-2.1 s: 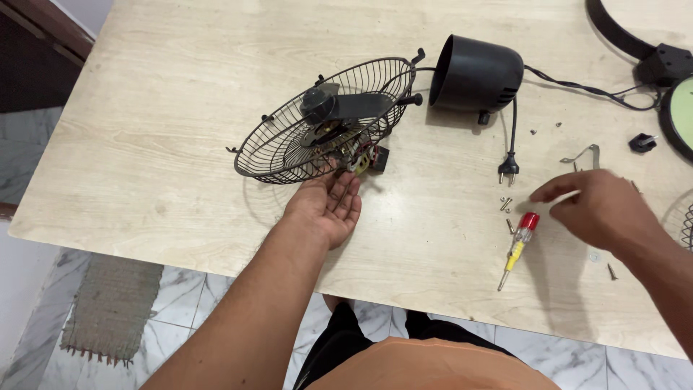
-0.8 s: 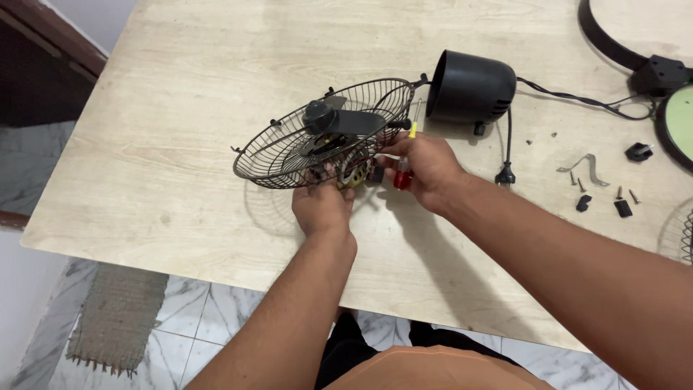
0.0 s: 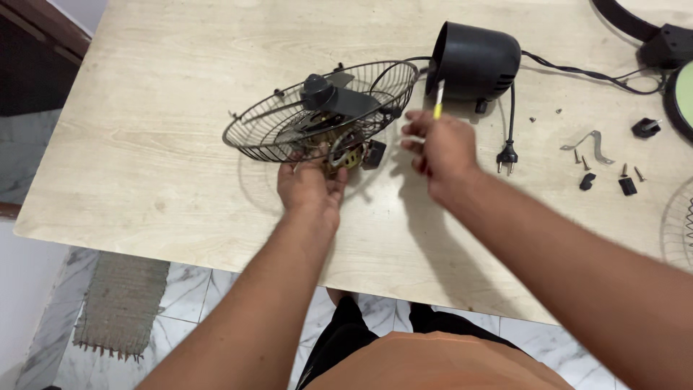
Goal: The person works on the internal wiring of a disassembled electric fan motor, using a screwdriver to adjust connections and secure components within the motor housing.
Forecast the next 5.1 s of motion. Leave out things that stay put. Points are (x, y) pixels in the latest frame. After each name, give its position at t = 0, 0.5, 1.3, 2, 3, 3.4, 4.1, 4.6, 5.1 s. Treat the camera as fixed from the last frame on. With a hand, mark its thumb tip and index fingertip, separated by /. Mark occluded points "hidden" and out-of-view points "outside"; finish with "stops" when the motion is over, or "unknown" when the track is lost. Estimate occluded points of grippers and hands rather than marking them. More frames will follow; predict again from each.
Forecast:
fan motor with wire guard and blades: (324, 119) (312, 123) (313, 123) (318, 106) (338, 78) (327, 90) (333, 89) stops
yellow screwdriver with red cap: (437, 115) (443, 147) (446, 180) (449, 209) stops
left hand: (318, 156)/(299, 155) (308, 162)/(318, 158) (304, 149)/(316, 145) (323, 127)/(317, 119) (365, 110)/(285, 102) (364, 141)/(333, 79) (368, 154)/(354, 93) (350, 97)/(351, 118) (391, 121)/(360, 105)
right hand: (416, 121)/(405, 119) (440, 136)/(418, 135) (373, 152)/(371, 144) (363, 138)/(361, 117) (381, 84)/(376, 72) (379, 119)/(374, 106) (393, 118)/(389, 105) (399, 120)/(386, 99) (391, 117)/(385, 108)

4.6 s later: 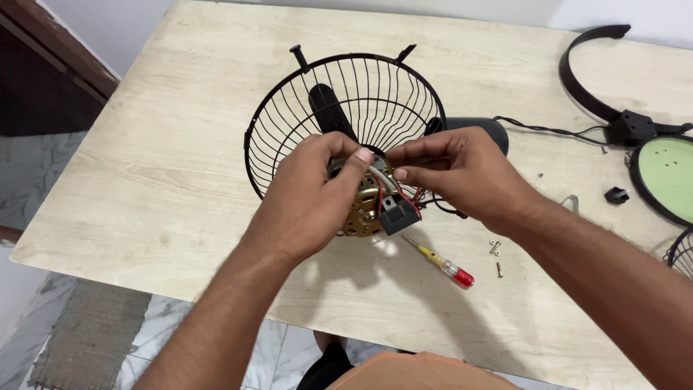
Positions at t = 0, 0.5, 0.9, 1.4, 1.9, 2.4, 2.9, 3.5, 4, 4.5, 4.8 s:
fan motor with wire guard and blades: (349, 147) (349, 144) (351, 142) (356, 142) (353, 145) (359, 143) (359, 141) (358, 144) (354, 157) (353, 134) (353, 128)
left hand: (365, 158)/(362, 174) (397, 179)/(368, 161) (392, 177)/(373, 158) (385, 177)/(371, 164) (392, 176)/(371, 163) (380, 169)/(375, 148) (379, 156)/(376, 161) (367, 167)/(364, 154) (371, 167)/(366, 162) (372, 169)/(368, 155) (374, 164)/(369, 146)
right hand: (402, 178)/(391, 158) (395, 174)/(389, 164) (398, 174)/(389, 162) (397, 178)/(391, 166) (395, 174)/(387, 166) (396, 171)/(391, 164) (394, 168)/(391, 163) (395, 167)/(390, 161) (391, 169)/(386, 166) (393, 165)/(387, 158) (383, 198)/(381, 145)

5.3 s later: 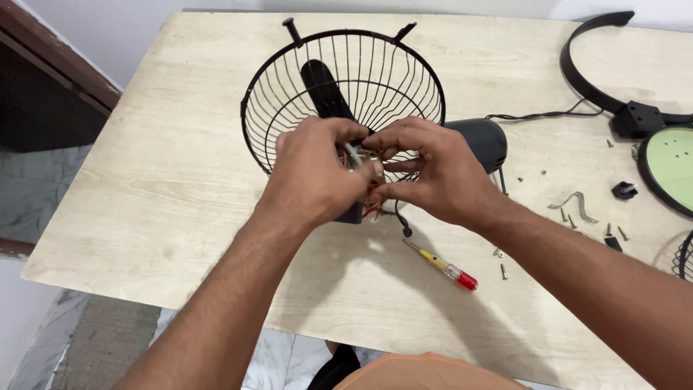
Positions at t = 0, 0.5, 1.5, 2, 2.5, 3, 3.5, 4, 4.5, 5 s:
fan motor with wire guard and blades: (345, 122) (350, 118) (349, 121) (350, 124) (348, 125) (349, 127) (348, 129) (351, 134) stops
small silver bolt: hidden (498, 252) (495, 252) (407, 186) (382, 153) (376, 156) (370, 158) hidden hidden hidden
left hand: (376, 169)/(363, 137) (371, 165)/(364, 127) (372, 161)/(365, 125) (369, 158)/(365, 123) (369, 160)/(365, 124) (371, 170)/(366, 131) (373, 184)/(366, 138) (373, 204)/(357, 147) (374, 202)/(358, 153) (380, 219)/(361, 158)
right hand: (374, 195)/(366, 145) (395, 172)/(390, 124) (505, 253)/(504, 248) (418, 179)/(412, 193) (406, 151)/(402, 141) (388, 158)/(385, 148) (379, 163)/(380, 148) (380, 183)/(383, 163) (380, 182)/(385, 181) (382, 186)/(379, 164)

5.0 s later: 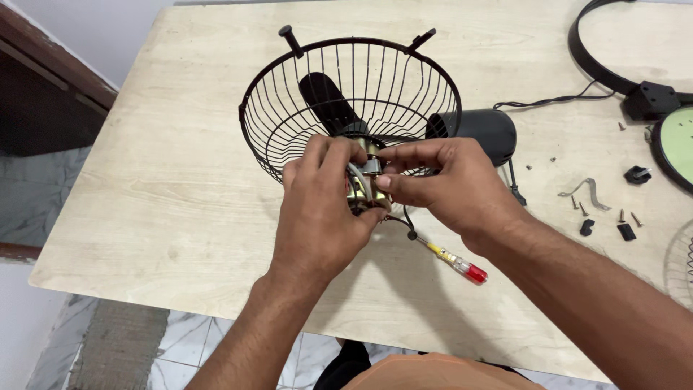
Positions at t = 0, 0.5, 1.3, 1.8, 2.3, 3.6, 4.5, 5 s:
small silver nut: (504, 237) (504, 237) (504, 237) (504, 237) (504, 237) (503, 227) (388, 156) hidden
left hand: (385, 221)/(363, 158) (389, 217)/(368, 142) (375, 183)/(370, 144) (346, 198)/(329, 159) (368, 180)/(359, 147) (368, 196)/(359, 171) (367, 188)/(359, 161) (370, 189)/(360, 157)
right hand: (386, 186)/(382, 163) (387, 183)/(385, 159) (378, 174)/(381, 153) (370, 181)/(369, 159) (370, 175)/(374, 152) (504, 236)/(506, 229) (394, 157)/(397, 151) (382, 161)/(381, 153)

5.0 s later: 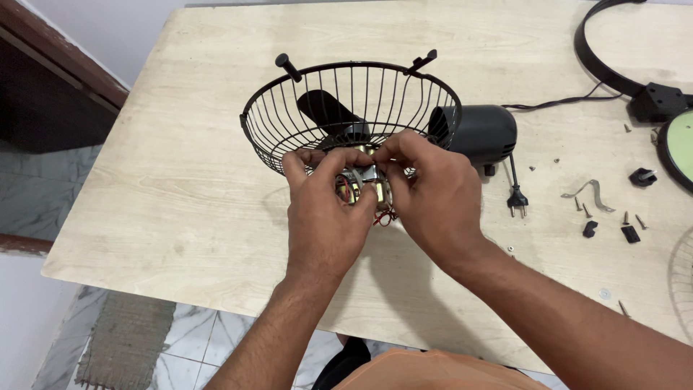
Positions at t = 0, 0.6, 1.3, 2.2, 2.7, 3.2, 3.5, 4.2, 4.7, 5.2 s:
right hand: (383, 161)/(382, 152) (381, 167)/(383, 159) (382, 171)/(389, 162) (393, 166)/(394, 158) (392, 166)/(386, 155) (391, 169)/(381, 160) (393, 166)/(384, 158) (374, 176)/(375, 169) (375, 178)/(376, 172) (372, 173)/(372, 165)

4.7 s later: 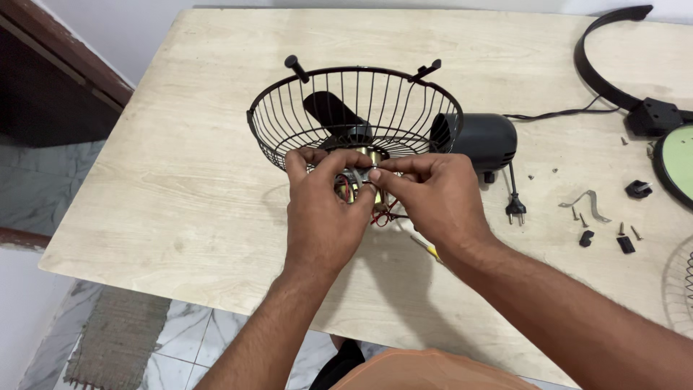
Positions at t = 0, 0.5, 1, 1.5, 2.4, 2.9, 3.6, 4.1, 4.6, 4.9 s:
left hand: (372, 190)/(363, 170) (371, 188)/(364, 164) (371, 188)/(365, 163) (370, 184)/(363, 161) (368, 187)/(364, 162) (402, 198)/(367, 146) (332, 170)/(321, 167) (351, 178)/(330, 171) (367, 163)/(324, 174) (369, 164)/(331, 179)
right hand: (378, 179)/(380, 173) (375, 173)/(375, 166) (377, 171)/(375, 164) (374, 172)/(373, 166) (413, 178)/(393, 185) (398, 173)/(384, 177) (397, 177)/(388, 145) (376, 211)/(382, 158) (369, 190)/(378, 141) (372, 191)/(377, 145)

